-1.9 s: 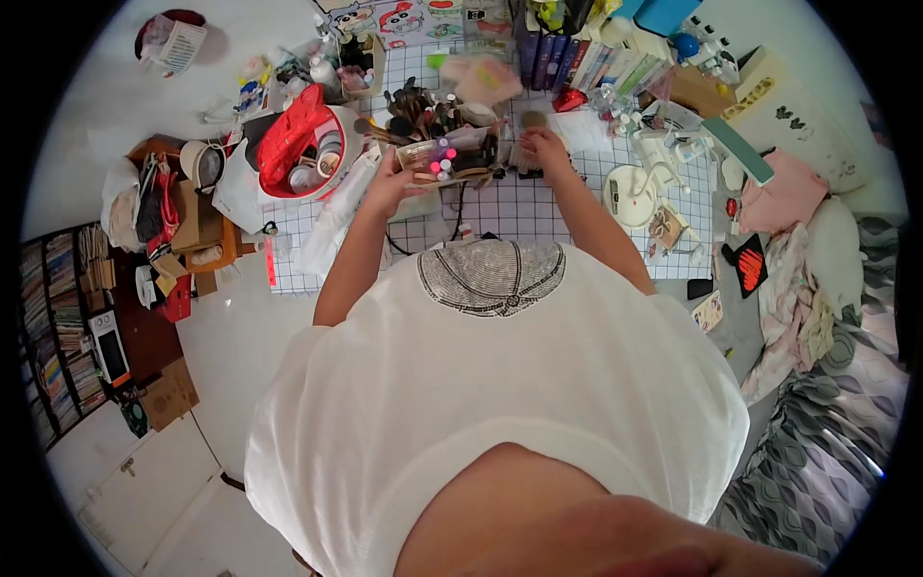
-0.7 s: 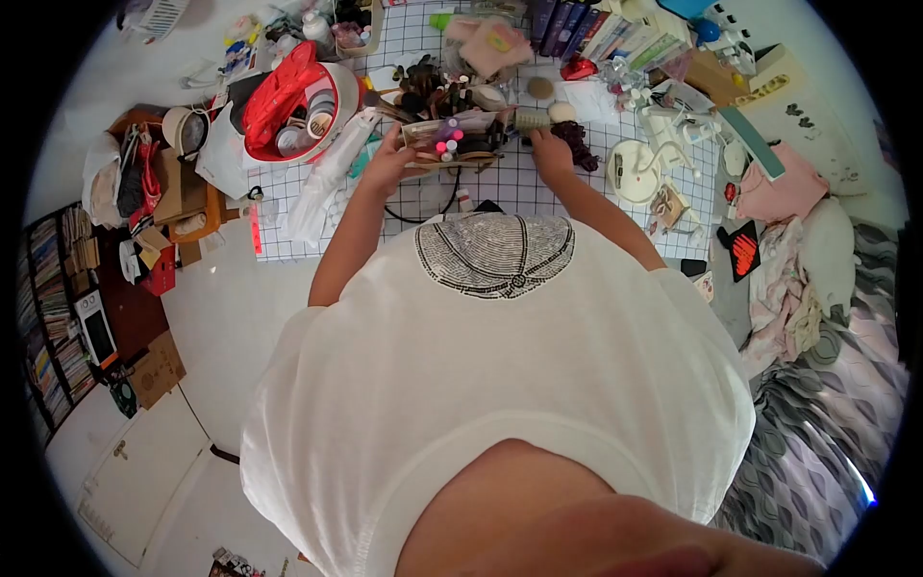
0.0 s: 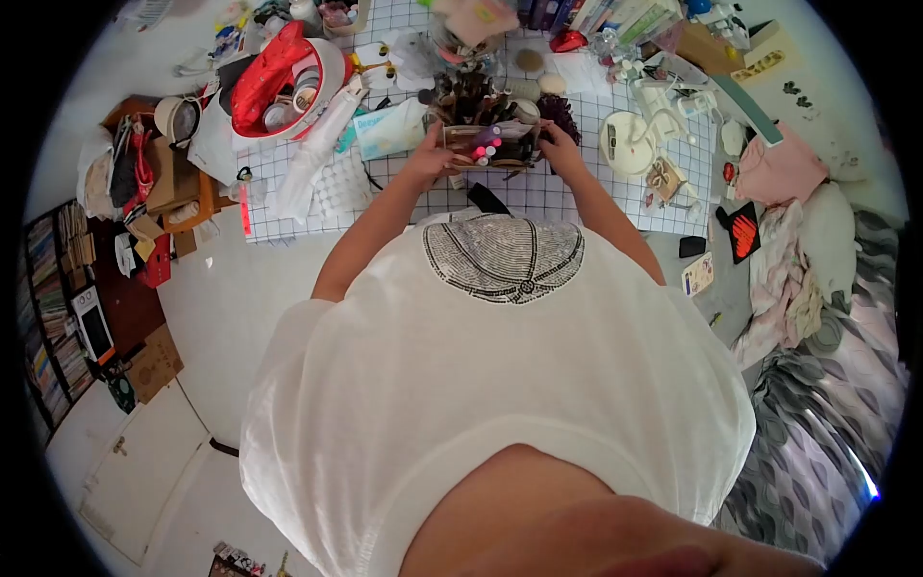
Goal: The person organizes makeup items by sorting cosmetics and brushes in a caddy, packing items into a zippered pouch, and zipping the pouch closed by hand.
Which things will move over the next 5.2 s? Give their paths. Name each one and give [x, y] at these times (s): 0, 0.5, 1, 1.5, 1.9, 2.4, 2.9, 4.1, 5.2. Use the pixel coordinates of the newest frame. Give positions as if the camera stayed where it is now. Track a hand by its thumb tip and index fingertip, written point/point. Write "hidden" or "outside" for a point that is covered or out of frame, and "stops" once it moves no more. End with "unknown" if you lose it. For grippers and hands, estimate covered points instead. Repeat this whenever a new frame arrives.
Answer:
left hand: [454, 155]/[442, 122] [462, 155]/[463, 135] [462, 136]/[458, 129] [464, 129]/[459, 117] [456, 118]/[456, 112] [458, 115]/[458, 110] [459, 115]/[459, 109] [456, 122]/[459, 107] [462, 165]/[467, 158]
right hand: [539, 142]/[532, 124] [546, 143]/[549, 136] [551, 118]/[555, 106] [533, 132]/[536, 119] [539, 114]/[549, 104] [516, 109]/[531, 107] [531, 107]/[539, 111] [474, 129]/[481, 119] [493, 125]/[493, 111]

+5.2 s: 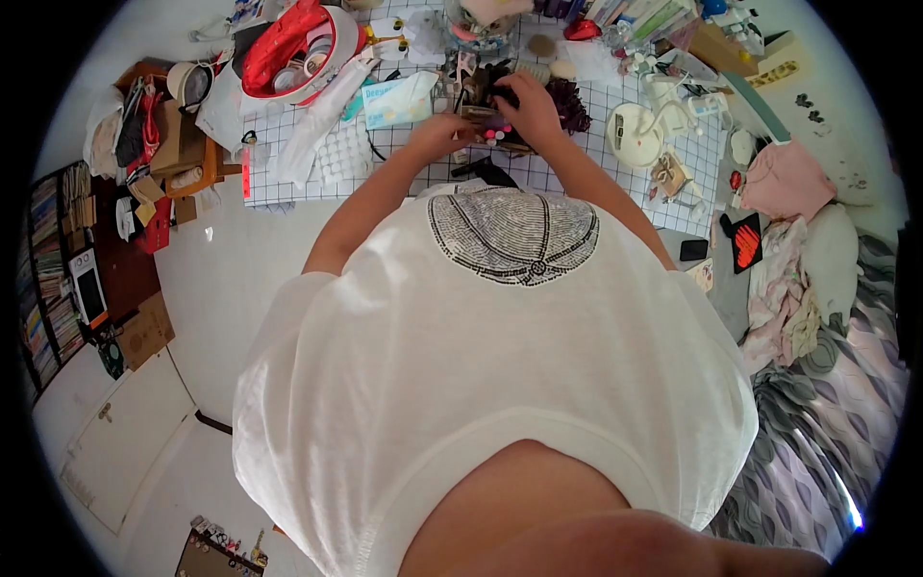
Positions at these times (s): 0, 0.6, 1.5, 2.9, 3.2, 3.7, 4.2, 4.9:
small pink bottle with white cap: [459, 151] [459, 151] [459, 151] [459, 151] [459, 151] hidden hidden [467, 111]
left hand: [466, 139]/[471, 133] [476, 163]/[477, 153] [460, 144]/[461, 129] [467, 106]/[466, 92] [464, 122]/[454, 109] [462, 148]/[455, 128] [452, 139]/[449, 125] [469, 114]/[465, 97]
right hand: [500, 99]/[500, 84] [534, 118]/[541, 103] [543, 123]/[544, 114] [484, 95]/[480, 75] [501, 94]/[509, 69] [551, 102]/[558, 89] [558, 112]/[564, 101] [565, 113]/[568, 105]

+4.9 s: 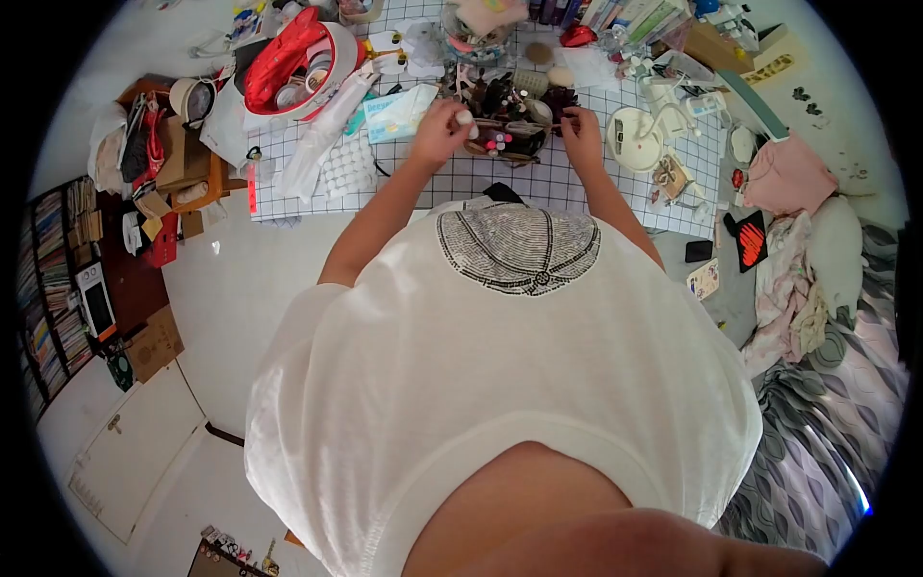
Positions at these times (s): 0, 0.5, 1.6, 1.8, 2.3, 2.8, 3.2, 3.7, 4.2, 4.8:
clear makeup caddy with brushes: [505, 130] [505, 130] [505, 130] [505, 130] [505, 130] [504, 129] [502, 128] [492, 112] [423, 43] [415, 32]
small pink bottle with white cap: [467, 123] [480, 129] [496, 116] [521, 118] [526, 139] outside stops
clear jar with fluffy pink top: [483, 26] [483, 26] [483, 26] [483, 26] [483, 26] [483, 26] [483, 26] [483, 26] [491, 16] [520, 27]
left hand: [469, 125]/[465, 109] [473, 135]/[472, 116] [498, 124]/[491, 107] [516, 126]/[514, 110] [495, 126]/[495, 121] [462, 130]/[457, 120] [467, 143]/[468, 133] [455, 125]/[464, 112] [392, 70]/[398, 60] [388, 62]/[396, 50]
right hand: [564, 120]/[566, 112] [562, 122]/[565, 118] [532, 125]/[537, 105] [517, 132]/[518, 106] [533, 146]/[540, 136] [551, 150]/[556, 144] [539, 154]/[543, 135] [533, 141]/[537, 116] [507, 51]/[504, 33] [529, 56]/[528, 53]

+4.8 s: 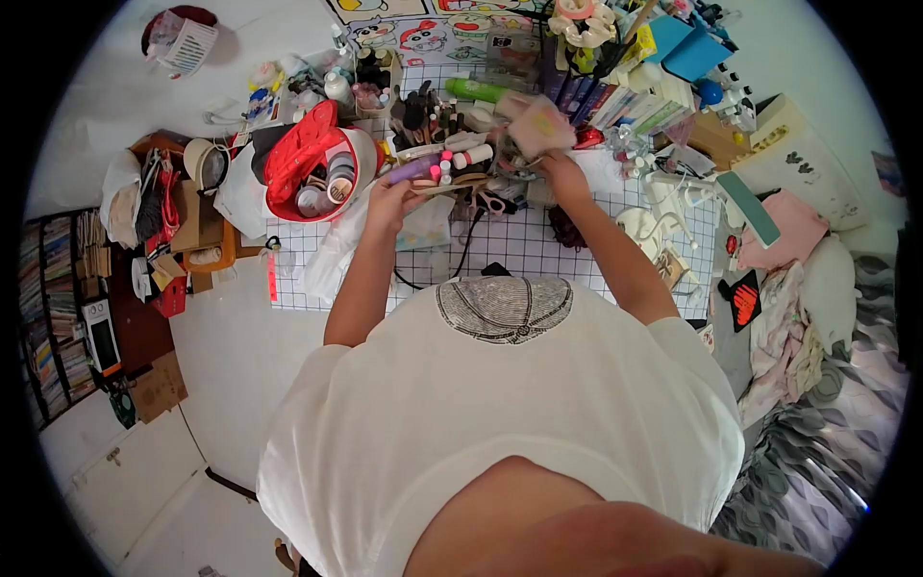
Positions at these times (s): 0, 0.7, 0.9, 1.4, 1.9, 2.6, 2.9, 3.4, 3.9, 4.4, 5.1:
clear makeup caddy with brushes: [437, 156] [433, 118] [430, 113] [420, 101] [420, 99] [421, 94] [415, 91] [426, 80] stops
clear jar with fluffy pink top: [534, 138] [562, 144] stops
green bottle: [473, 89] [473, 89] [473, 89] [473, 89] [478, 76] [478, 79] [475, 59] [494, 64] [497, 66] [492, 71] [489, 71]
purple cosmetic tube: [411, 169] [411, 169] [411, 169] [411, 169] [411, 169] [411, 169] [411, 169] [411, 169] [404, 98] [405, 96] [370, 68]
left hand: [410, 183]/[417, 169] [409, 137]/[411, 129] [406, 129]/[408, 125] [397, 112]/[402, 110] [393, 114]/[398, 110] [396, 111]/[398, 106] [395, 112]/[396, 106] [407, 95]/[414, 93] [406, 102]/[412, 103] [398, 92]/[397, 92] [378, 72]/[368, 68]
right hand: [542, 171]/[541, 167] [476, 130]/[487, 111] [469, 132]/[479, 116] [456, 121]/[466, 107] [495, 110]/[493, 84] [484, 114]/[501, 83] [474, 104]/[508, 76] [479, 103]/[516, 79] [479, 101]/[513, 82] [476, 105]/[510, 85] [473, 105]/[506, 82]

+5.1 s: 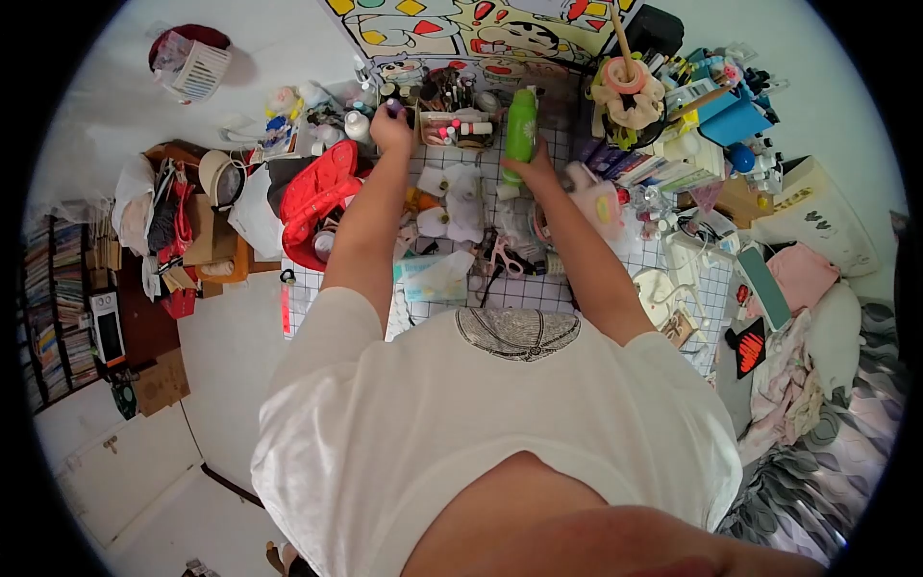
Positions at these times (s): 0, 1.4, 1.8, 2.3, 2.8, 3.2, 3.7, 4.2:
green bottle: [521, 131] [551, 132] stops
clear bottle with wide white cap: [511, 203] [511, 203] [511, 203] [515, 201] [505, 178] [477, 252] [423, 327] [324, 271]
left hand: [402, 112]/[392, 106] [527, 137]/[521, 121] [535, 134]/[525, 119] [513, 199]/[509, 183] [514, 164]/[502, 145] [497, 194]/[488, 172] [458, 244]/[449, 227] [381, 207]/[371, 183]
right hand: [500, 161]/[535, 134] [531, 141]/[556, 129] [542, 130]/[558, 135] [535, 148]/[551, 143] [526, 166]/[531, 152] [489, 214]/[507, 201] [452, 252]/[467, 231] [399, 215]/[409, 192]

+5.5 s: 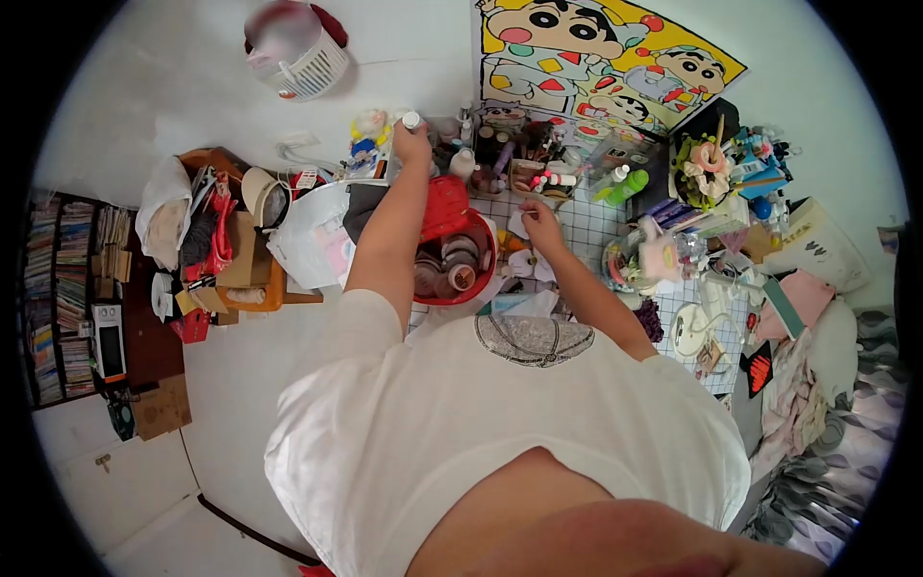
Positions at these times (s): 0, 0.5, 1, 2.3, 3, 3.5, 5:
white zippered pouch with red lining: [448, 242] [448, 242] [448, 242] [448, 242] [435, 250] [433, 245] [551, 305]
left hand: [425, 123]/[410, 120] [432, 136]/[422, 126] [460, 229]/[464, 226] [566, 311]/[570, 309] [464, 299]/[472, 303] [408, 279]/[403, 270] [514, 338]/[516, 317]
right hand: [523, 215]/[521, 206] [532, 223]/[531, 215] [550, 274]/[549, 267] [615, 324]/[613, 317] [499, 266]/[507, 246] [482, 251]/[485, 223] [594, 336]/[594, 310]

